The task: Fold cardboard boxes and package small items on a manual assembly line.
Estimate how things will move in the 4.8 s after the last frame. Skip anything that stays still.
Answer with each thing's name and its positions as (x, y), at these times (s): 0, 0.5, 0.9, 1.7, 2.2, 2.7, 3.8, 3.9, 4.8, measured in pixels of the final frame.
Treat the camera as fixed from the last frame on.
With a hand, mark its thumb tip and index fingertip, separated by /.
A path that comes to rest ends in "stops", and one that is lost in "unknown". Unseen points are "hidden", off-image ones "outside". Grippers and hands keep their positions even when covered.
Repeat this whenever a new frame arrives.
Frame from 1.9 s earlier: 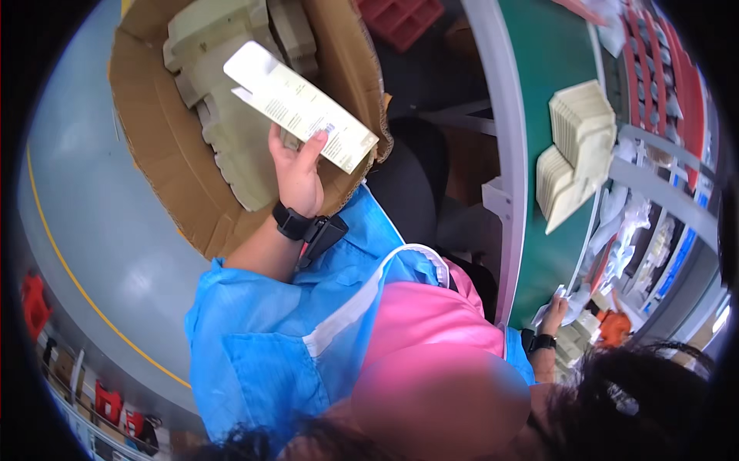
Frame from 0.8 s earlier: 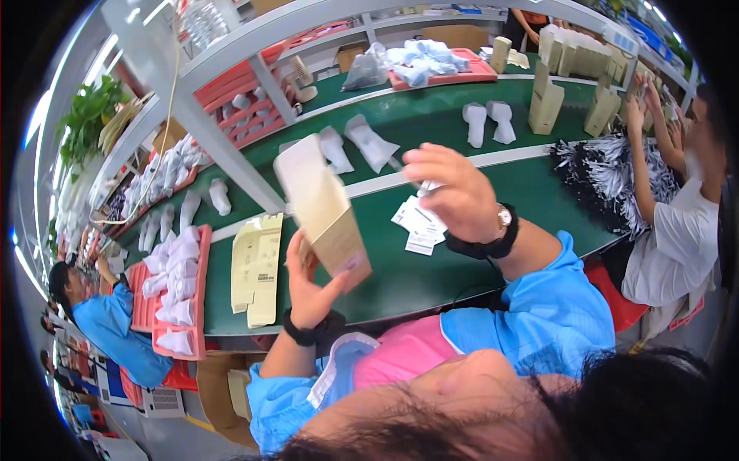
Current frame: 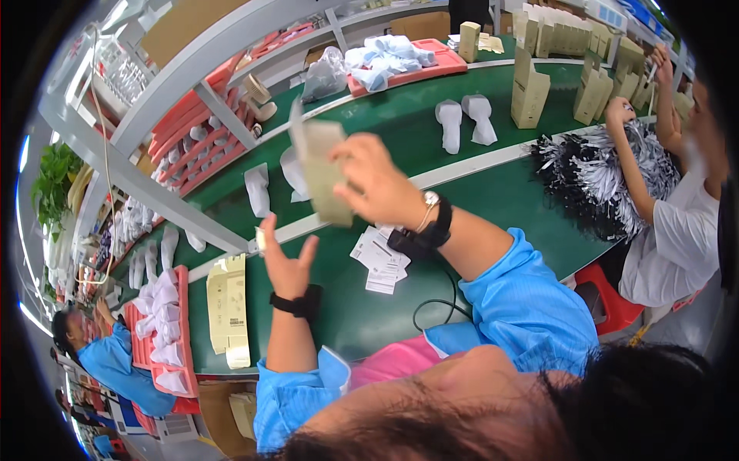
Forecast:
pale yellow product box: (324, 171) (441, 105) (587, 145) stops
pale yellow product box: hidden (211, 253) (215, 242) (370, 164) (408, 190) (408, 167) (367, 90) (368, 90) (368, 101)
left hand: (310, 241)/(270, 215) (258, 215)/(237, 194) (254, 206)/(236, 184) (377, 199)/(346, 159) (396, 200)/(401, 176) (399, 174)/(394, 147) (376, 101)/(338, 75) (376, 104)/(339, 76) (375, 118)/(339, 87)
right hand: (337, 193)/(342, 177) (442, 100)/(448, 82) (411, 125)/(407, 97) (404, 186)/(396, 151) (430, 190)/(416, 141) (420, 173)/(410, 140) (459, 166)/(454, 155) (463, 161)/(455, 153) (454, 131)/(455, 129)

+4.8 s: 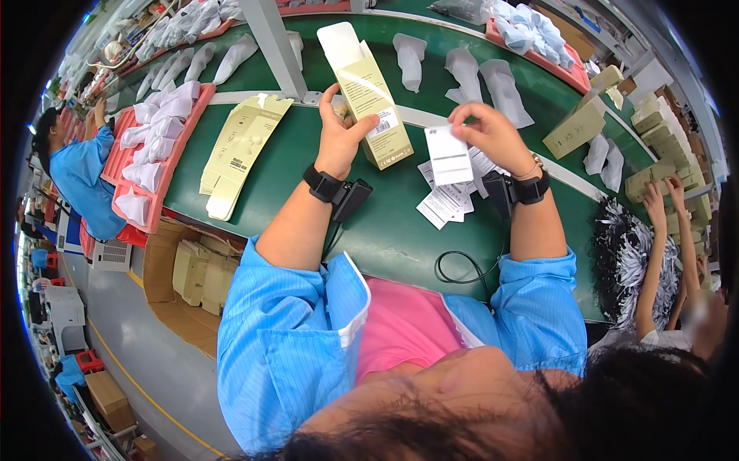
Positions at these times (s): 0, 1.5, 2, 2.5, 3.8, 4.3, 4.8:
pale yellow product box: (369, 101) (405, 110) (466, 92) (537, 117) stops
pale yellow product box: hidden (242, 171) (239, 174) (332, 165) (413, 173) (408, 174) (375, 126)
left hand: (377, 118)/(341, 87) (386, 149)/(366, 101) (291, 146)/(273, 122) (399, 180)/(400, 134) (386, 185)/(381, 152) (390, 182)/(376, 157) (365, 151)/(346, 123)
right hand: (455, 131)/(456, 129) (435, 126)/(436, 111) (481, 103)/(487, 86) (400, 160)/(400, 122) (410, 174)/(398, 132) (406, 180)/(394, 145) (404, 224)/(394, 208)

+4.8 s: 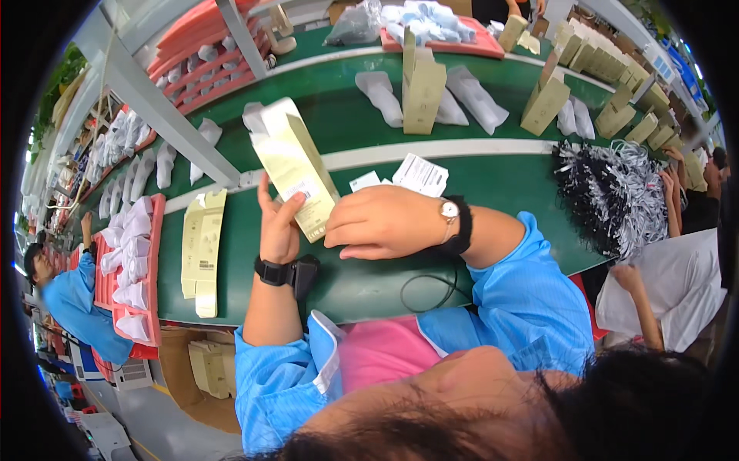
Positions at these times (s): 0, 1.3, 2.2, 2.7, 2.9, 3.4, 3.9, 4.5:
pale yellow product box: (296, 171) (306, 168) (298, 168) (284, 175) (289, 172) (302, 164) (306, 180) (348, 129)
white printed leaflet: hidden (371, 188) (371, 188) (365, 194) (371, 194) (350, 145) (360, 158) hidden
right hand: (355, 255)/(338, 245) (518, 333)/(510, 318) (577, 314)/(609, 308) (370, 200)/(355, 181) (381, 202)/(373, 192) (396, 126)/(366, 135) (350, 166)/(339, 146) (377, 120)/(383, 103)

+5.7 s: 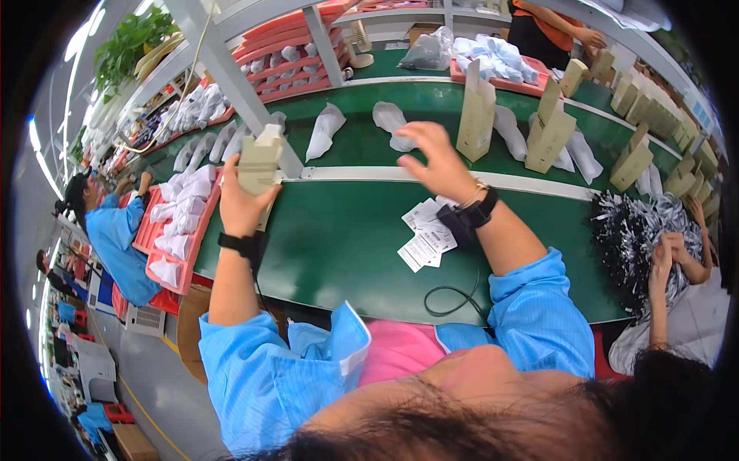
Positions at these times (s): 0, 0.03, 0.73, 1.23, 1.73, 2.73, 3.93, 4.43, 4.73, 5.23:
pale yellow product box: (260, 164) (273, 160) (371, 204) (366, 203) (371, 211) (350, 175) stops
white printed leaflet: hidden hidden hidden hidden hidden (415, 255) (404, 262) (401, 258) (400, 258) (397, 251)
left hand: (279, 194)/(242, 158) (291, 192)/(252, 154) (370, 217)/(354, 192) (374, 216)/(351, 194) (373, 216)/(352, 196) (363, 188)/(333, 165) (366, 196)/(339, 168) (365, 197)/(338, 168) (366, 201)/(340, 171) (368, 202)/(341, 172)
right hand: (412, 159)/(408, 128) (400, 171)/(397, 133) (375, 199)/(369, 171) (372, 210)/(354, 191) (370, 216)/(352, 185) (428, 261)/(405, 236) (411, 268)/(393, 261) (408, 265)/(389, 256) (407, 267)/(387, 256) (409, 266)/(394, 262)

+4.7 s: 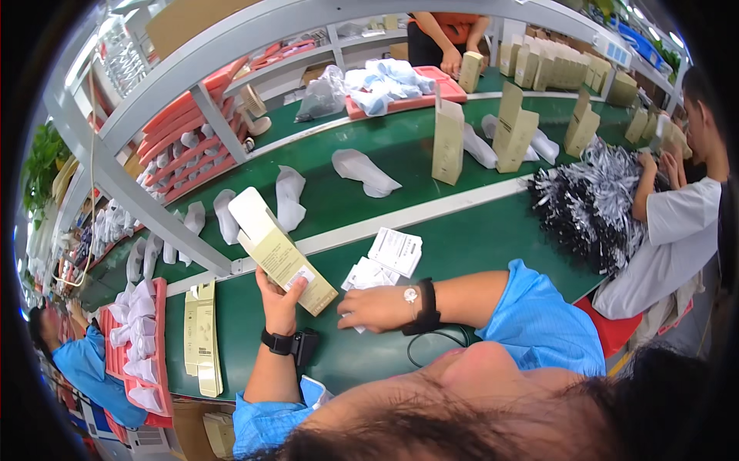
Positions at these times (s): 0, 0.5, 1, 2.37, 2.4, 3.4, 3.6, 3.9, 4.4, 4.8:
pale yellow product box: (283, 256) (283, 255) (282, 254) (326, 285) (327, 285) (365, 175) (380, 172) stops
pale yellow product box: (202, 337) (202, 337) (202, 337) (202, 337) (202, 337) (201, 348) (199, 346) (227, 320) (268, 286) (305, 301)
left hand: (302, 280)/(268, 256) (305, 280)/(269, 257) (306, 281)/(268, 257) (337, 312)/(309, 269) (336, 311)/(308, 269) (225, 299)/(201, 286) (227, 301)/(206, 284) (278, 292)/(246, 266) (304, 288)/(255, 262) (304, 305)/(264, 271)
right hand: (368, 328)/(344, 326) (369, 327)/(353, 329) (366, 325)/(356, 323) (354, 288)/(344, 276) (352, 291)/(344, 278) (378, 157)/(377, 136) (366, 179)/(356, 162) (322, 271)/(310, 253) (321, 282)/(307, 253) (323, 296)/(298, 247)

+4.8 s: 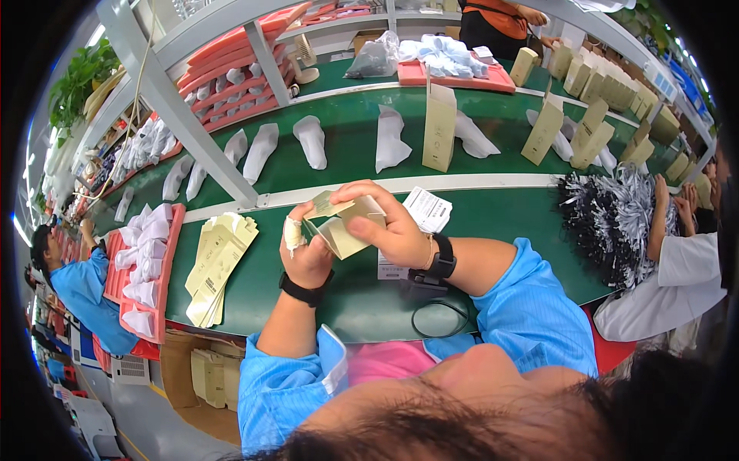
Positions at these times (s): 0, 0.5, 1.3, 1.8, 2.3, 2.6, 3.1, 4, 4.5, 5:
pale yellow product box: (344, 224) (344, 234) (305, 208) (288, 194) (292, 189) (294, 188) (295, 187) (301, 187) (310, 204) (321, 219)
white printed leaflet: hidden hidden (378, 264) (390, 268) (386, 268) (385, 268) (373, 237) (361, 166) (361, 171) (366, 209)
left hand: (328, 242)/(295, 203) (342, 240)/(328, 215) (319, 212)/(273, 186) (302, 206)/(263, 194) (304, 209)/(268, 195) (304, 209)/(270, 196) (304, 208)/(274, 195) (310, 212)/(278, 196) (289, 243)/(312, 205) (297, 262)/(330, 216)
right hand: (355, 231)/(339, 181) (356, 234)/(330, 200) (362, 239)/(330, 219) (401, 279)/(378, 259) (395, 276)/(377, 262) (395, 276)/(389, 267) (380, 254)/(383, 249) (385, 176)/(393, 171) (383, 174)/(391, 170) (372, 207)/(367, 212)

